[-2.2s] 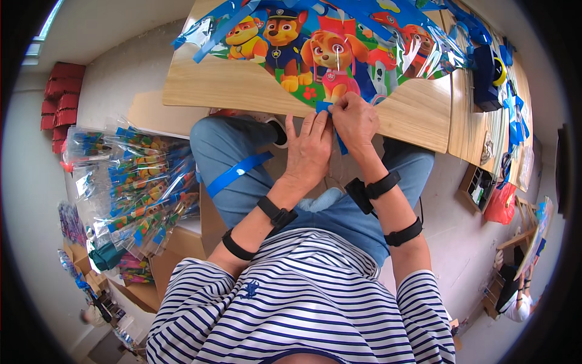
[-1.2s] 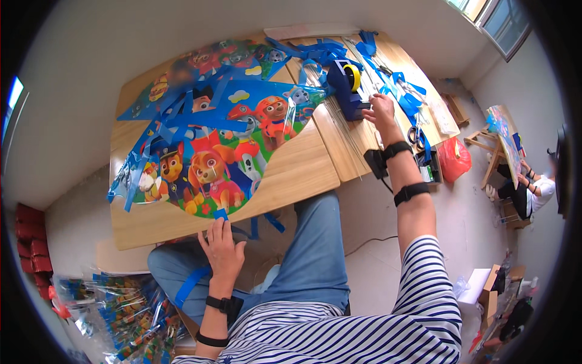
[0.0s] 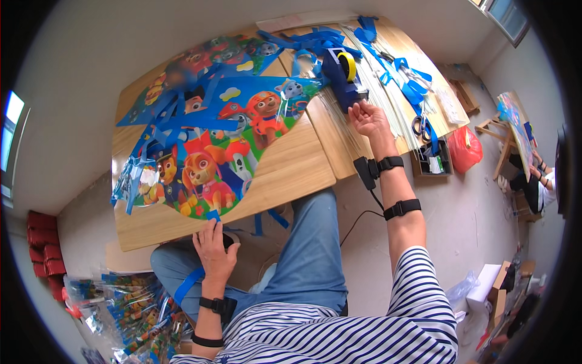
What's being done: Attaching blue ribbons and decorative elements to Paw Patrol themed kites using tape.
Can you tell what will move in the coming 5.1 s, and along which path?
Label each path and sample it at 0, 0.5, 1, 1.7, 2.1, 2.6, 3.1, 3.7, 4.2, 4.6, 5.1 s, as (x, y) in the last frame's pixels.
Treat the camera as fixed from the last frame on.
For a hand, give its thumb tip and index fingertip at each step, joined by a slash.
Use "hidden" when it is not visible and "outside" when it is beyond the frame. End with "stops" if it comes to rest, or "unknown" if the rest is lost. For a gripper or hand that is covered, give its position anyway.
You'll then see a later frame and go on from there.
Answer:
left hand: (235, 247)/(219, 225) (239, 244)/(222, 223) (243, 242)/(224, 222) (243, 241)/(227, 222) (238, 239)/(227, 224) (244, 239)/(225, 221) (247, 240)/(228, 222) (246, 242)/(227, 224) (242, 245)/(224, 224) (237, 247)/(220, 226) (236, 248)/(218, 226)
right hand: (363, 99)/(361, 103) (324, 106)/(324, 108) (213, 203)/(213, 199) (221, 203)/(221, 202) (218, 202)/(219, 201) (221, 202)/(220, 199) (221, 200)/(220, 194) (215, 208)/(220, 197) (324, 105)/(328, 104) (364, 84)/(365, 84) (365, 88)/(365, 93)

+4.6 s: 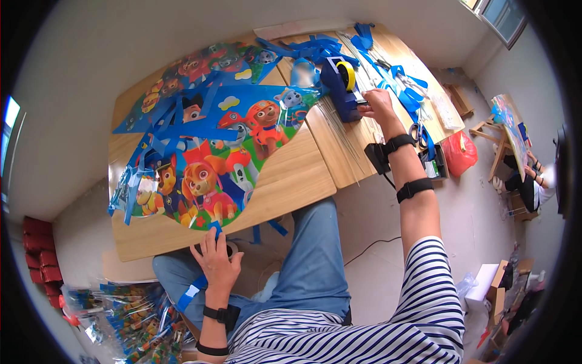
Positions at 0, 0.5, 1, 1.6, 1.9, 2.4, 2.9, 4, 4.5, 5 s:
left hand: (239, 256)/(221, 236) (238, 257)/(220, 236) (236, 257)/(218, 237) (237, 256)/(220, 237) (244, 250)/(226, 230) (246, 252)/(229, 234) (246, 263)/(231, 255) (249, 252)/(235, 244) (250, 249)/(237, 240) (244, 258)/(231, 247)
right hand: (362, 92)/(363, 92) (363, 97)/(363, 101) (367, 113)/(362, 117) (358, 112)/(358, 110) (372, 120)/(372, 124) (234, 182)/(237, 180) (225, 210)/(221, 206) (226, 207)/(223, 203) (222, 210)/(227, 202) (208, 218)/(211, 215)

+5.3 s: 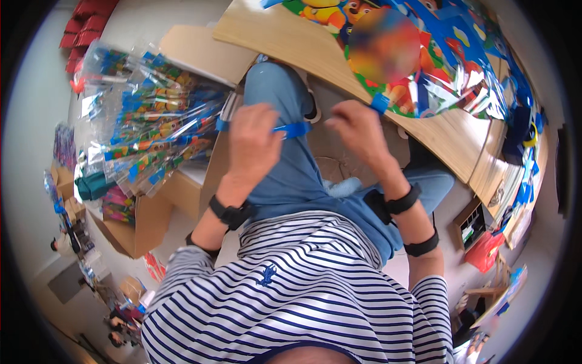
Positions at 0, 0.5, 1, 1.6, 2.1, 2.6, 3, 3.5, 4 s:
blue ribbon strip: (289, 131) (288, 151) (287, 133) (270, 141) (325, 123) hidden (517, 72) (521, 63) (538, 76)
blue ribbon strip: hidden hidden hidden hidden hidden hidden hidden (408, 2) (431, 158)
left hand: (282, 135)/(278, 117) (257, 162)/(247, 155) (241, 129)/(234, 125) (213, 124)/(217, 127) (240, 120)/(235, 116) (298, 35)/(294, 36) (338, 9)/(333, 3) (406, 10)/outside (398, 215)/(392, 203)
right hand: (328, 123)/(332, 112) (327, 159)/(335, 150) (344, 149)/(347, 146) (342, 139)/(344, 135) (376, 131)/(377, 133) unknown

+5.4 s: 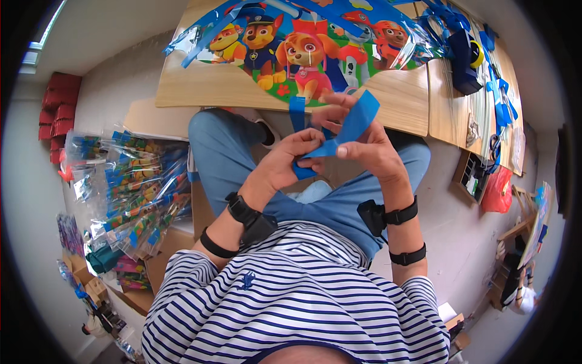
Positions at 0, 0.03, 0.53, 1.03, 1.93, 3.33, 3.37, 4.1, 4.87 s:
blue ribbon strip: (338, 138) (338, 141) (321, 138) (325, 130) (323, 109) (320, 106) (320, 106) (319, 108) (314, 110)
left hand: (314, 140)/(320, 140) (315, 143)/(322, 144) (316, 127)/(314, 119) (319, 129)/(324, 111) (322, 135)/(326, 113) (323, 135)/(327, 115) (323, 135)/(327, 116) (321, 138)/(323, 120) (314, 149)/(318, 120)
right hand: (340, 133)/(330, 98) (339, 134)/(329, 102) (321, 150)/(327, 135) (324, 136)/(324, 140) (325, 138)/(324, 139) (328, 102)/(337, 102) (328, 102)/(337, 102) (327, 103)/(335, 103) (477, 79)/(478, 81)

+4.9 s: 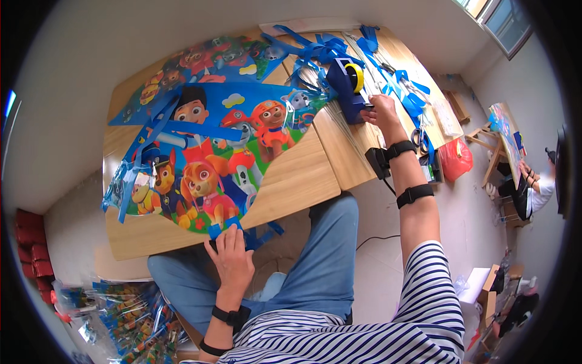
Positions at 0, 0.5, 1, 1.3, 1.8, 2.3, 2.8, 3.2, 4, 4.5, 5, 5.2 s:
right hand: (369, 96)/(372, 96) (372, 105)/(371, 106) (371, 117)/(370, 119) (364, 121)/(366, 121) (277, 167)/(275, 165) (236, 210)/(234, 209) (237, 205)/(234, 210) (237, 207)/(235, 210) (238, 207)/(233, 211) (237, 209)/(231, 211) (235, 206)/(235, 195) (232, 204)/(236, 190)

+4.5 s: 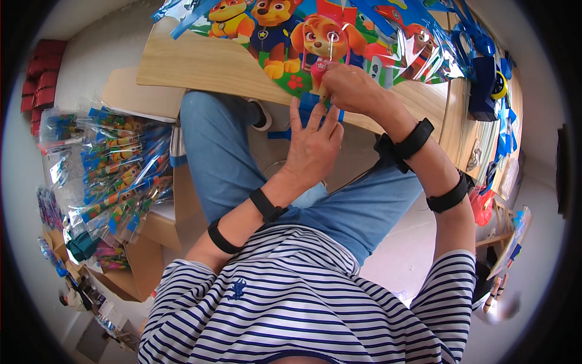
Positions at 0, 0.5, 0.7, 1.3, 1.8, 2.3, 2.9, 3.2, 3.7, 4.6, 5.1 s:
blue ribbon strip: (337, 111) (338, 108) (337, 106) (335, 106) (324, 105) (322, 103) (323, 102) (325, 104) (330, 104) (336, 109) (337, 107)
left hand: (334, 145)/(335, 127) (333, 143)/(335, 128) (334, 144)/(334, 129) (333, 148)/(340, 116) (320, 149)/(327, 116) (318, 149)/(326, 115) (318, 148)/(326, 115) (319, 148)/(328, 115) (327, 148)/(336, 117) (334, 161)/(333, 145) (339, 156)/(337, 142)
right hand: (336, 95)/(325, 93) (338, 91)/(345, 80) (338, 87)/(352, 77) (383, 65)/(392, 67) (493, 109)/(491, 109) (490, 111)/(489, 113) (480, 116)/(476, 117) (467, 122)/(469, 124) (438, 97)/(435, 97) (343, 98)/(347, 95) (345, 97)/(338, 98)

